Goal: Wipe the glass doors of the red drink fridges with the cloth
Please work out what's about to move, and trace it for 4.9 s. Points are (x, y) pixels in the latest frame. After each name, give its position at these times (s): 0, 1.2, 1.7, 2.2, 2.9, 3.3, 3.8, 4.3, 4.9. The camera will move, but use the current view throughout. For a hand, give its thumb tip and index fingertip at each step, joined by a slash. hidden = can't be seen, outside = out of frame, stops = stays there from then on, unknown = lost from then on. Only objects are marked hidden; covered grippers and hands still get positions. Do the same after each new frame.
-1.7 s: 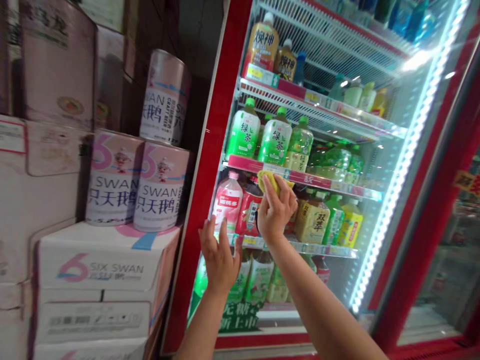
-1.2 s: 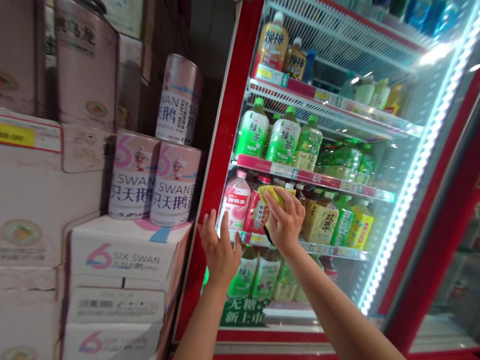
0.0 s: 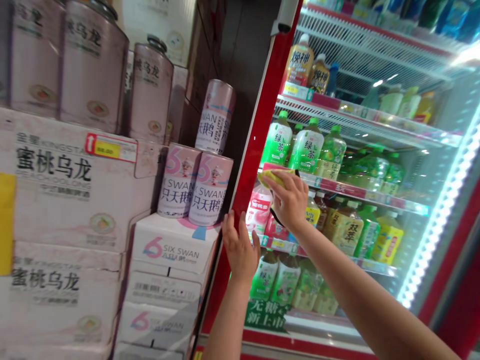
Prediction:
yellow and black cleaning cloth: (276, 180) (244, 219) (256, 159) (271, 178) (306, 183) (301, 181) (313, 197) (342, 203) (364, 200)
left hand: (252, 231)/(244, 212) (250, 250)/(237, 235) (251, 236)/(240, 218) (255, 233)/(243, 215) (258, 231)/(246, 212) (270, 236)/(262, 216) (283, 233)/(290, 212) (316, 208)/(327, 185) (330, 216)/(347, 190)
right hand: (275, 189)/(261, 178) (238, 241)/(226, 234) (255, 169)/(242, 157) (271, 190)/(257, 175) (302, 193)/(296, 176) (300, 191)/(289, 177) (314, 208)/(305, 195) (336, 211)/(331, 195) (359, 212)/(353, 196)

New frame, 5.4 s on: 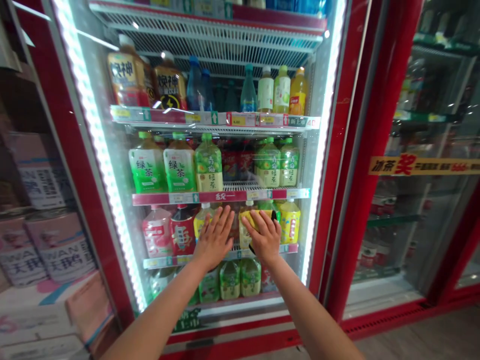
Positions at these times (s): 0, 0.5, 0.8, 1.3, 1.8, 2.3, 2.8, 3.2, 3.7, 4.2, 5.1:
yellow and black cleaning cloth: (256, 218) (277, 217) (309, 211) (319, 213) (328, 208) (328, 188) (313, 178) (317, 181) (305, 187) (287, 187) (232, 192)
left hand: (232, 237)/(234, 214) (252, 233)/(259, 210) (264, 232)/(273, 209) (269, 234)/(273, 207) (288, 227)/(299, 206) (281, 226)/(292, 206) unknown
right hand: (255, 229)/(242, 219) (276, 226)/(265, 215) (304, 218)/(298, 205) (313, 222)/(311, 208) (324, 214)/(324, 201) (320, 197)/(321, 182) (304, 188)/(304, 172) (312, 187)/(310, 173) (301, 194)/(296, 180) (284, 194)/(274, 182) (229, 204)/(214, 194)

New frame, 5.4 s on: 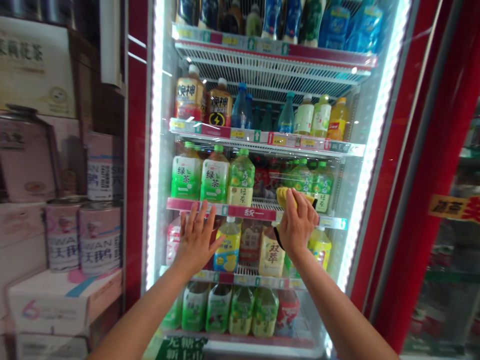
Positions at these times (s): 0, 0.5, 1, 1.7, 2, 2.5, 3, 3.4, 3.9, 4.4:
yellow and black cleaning cloth: (294, 199) (281, 199) (272, 214) (232, 192) (229, 207) (204, 202) (172, 205) (163, 187) (146, 194) (141, 190)
left hand: (223, 234)/(214, 209) (223, 240)/(213, 213) (222, 239)/(213, 214) (187, 238)/(182, 213) (185, 243)/(180, 215) (170, 237)/(158, 206) (149, 236)/(134, 206) (142, 240)/(130, 211) (133, 247)/(121, 218) (129, 240)/(110, 212)
right hand: (289, 209)/(288, 189) (274, 207)/(263, 197) (267, 231)/(254, 217) (224, 206)/(221, 184) (226, 224)/(210, 208) (202, 221)/(184, 205) (169, 224)/(146, 209) (159, 205)/(139, 189) (134, 213)/(119, 204) (129, 208)/(114, 199)

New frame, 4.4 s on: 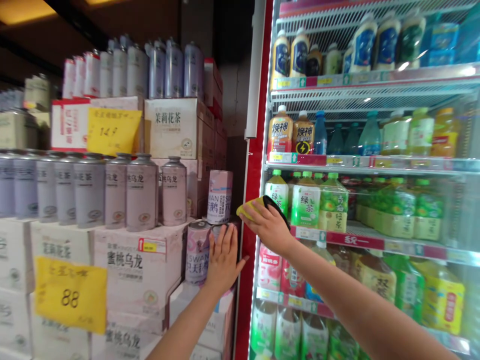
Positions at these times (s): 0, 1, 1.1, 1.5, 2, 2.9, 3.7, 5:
yellow and black cleaning cloth: (257, 209) (276, 212) (273, 198) (309, 206) (331, 211) (421, 207) (424, 188) outside
left hand: (247, 253)/(235, 228) (263, 239)/(251, 213) (271, 236)/(258, 210) (288, 232)/(277, 204) (302, 232)/(297, 205) (341, 238)/(352, 214) (381, 252)/(390, 226) (452, 258)/outside
right hand: (251, 224)/(239, 216) (273, 229)/(258, 216) (273, 213)/(257, 202) (306, 221)/(291, 204) (331, 224)/(318, 206) (409, 221)/(405, 196) (427, 203)/(409, 183) outside

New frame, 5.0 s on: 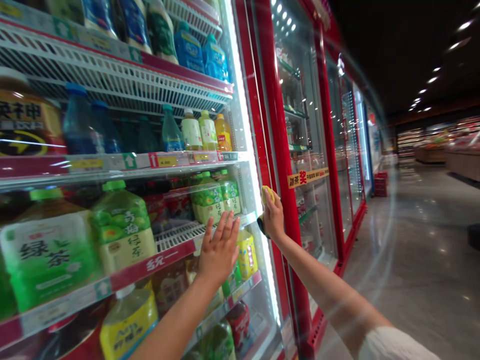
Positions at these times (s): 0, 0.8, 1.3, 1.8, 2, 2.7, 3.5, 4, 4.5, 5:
yellow and black cleaning cloth: (269, 198) (254, 169) (233, 173) (219, 171) (202, 202) (159, 201) outside outside outside hidden
left hand: (238, 245)/(240, 217) (233, 232)/(232, 204) (207, 237)/(200, 207) (180, 253)/(169, 220) (175, 261)/(164, 228) (102, 302)/(72, 262) outside outside unknown
right hand: (268, 203)/(264, 187) (251, 177)/(249, 161) (233, 182)/(227, 166) (218, 179)/(207, 162) (209, 212)/(190, 203) (169, 210)/(144, 199) outside outside unknown

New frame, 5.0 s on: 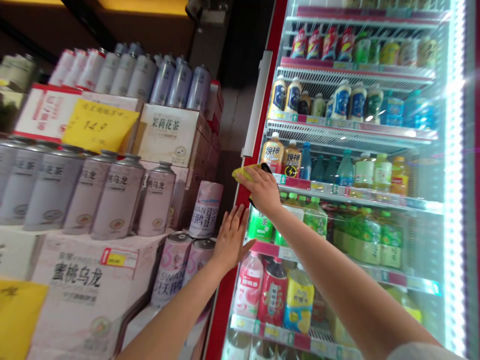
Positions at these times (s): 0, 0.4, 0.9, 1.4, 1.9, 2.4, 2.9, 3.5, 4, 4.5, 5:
yellow and black cleaning cloth: (249, 174) (260, 163) (317, 166) (337, 162) (378, 167) (410, 173) (434, 184) (441, 208) (451, 182) (474, 192) (472, 177)
left hand: (254, 236)/(247, 209) (257, 225)/(248, 199) (272, 213)/(268, 189) (297, 215)/(297, 189) (327, 209)/(326, 183) (360, 217)/(364, 190) (377, 224)/(384, 197) (382, 224)/(387, 198) (429, 228)/(441, 198) (438, 213)/(458, 183) (435, 207)/(451, 178)
right hand: (251, 186)/(236, 177) (261, 175)/(248, 161) (315, 181)/(310, 161) (336, 177)/(329, 156) (376, 184)/(373, 160) (411, 192)/(410, 162) (431, 202)/(441, 171) (440, 219)/(442, 192) (449, 193)/(461, 168) (473, 211)/outside (476, 192)/outside

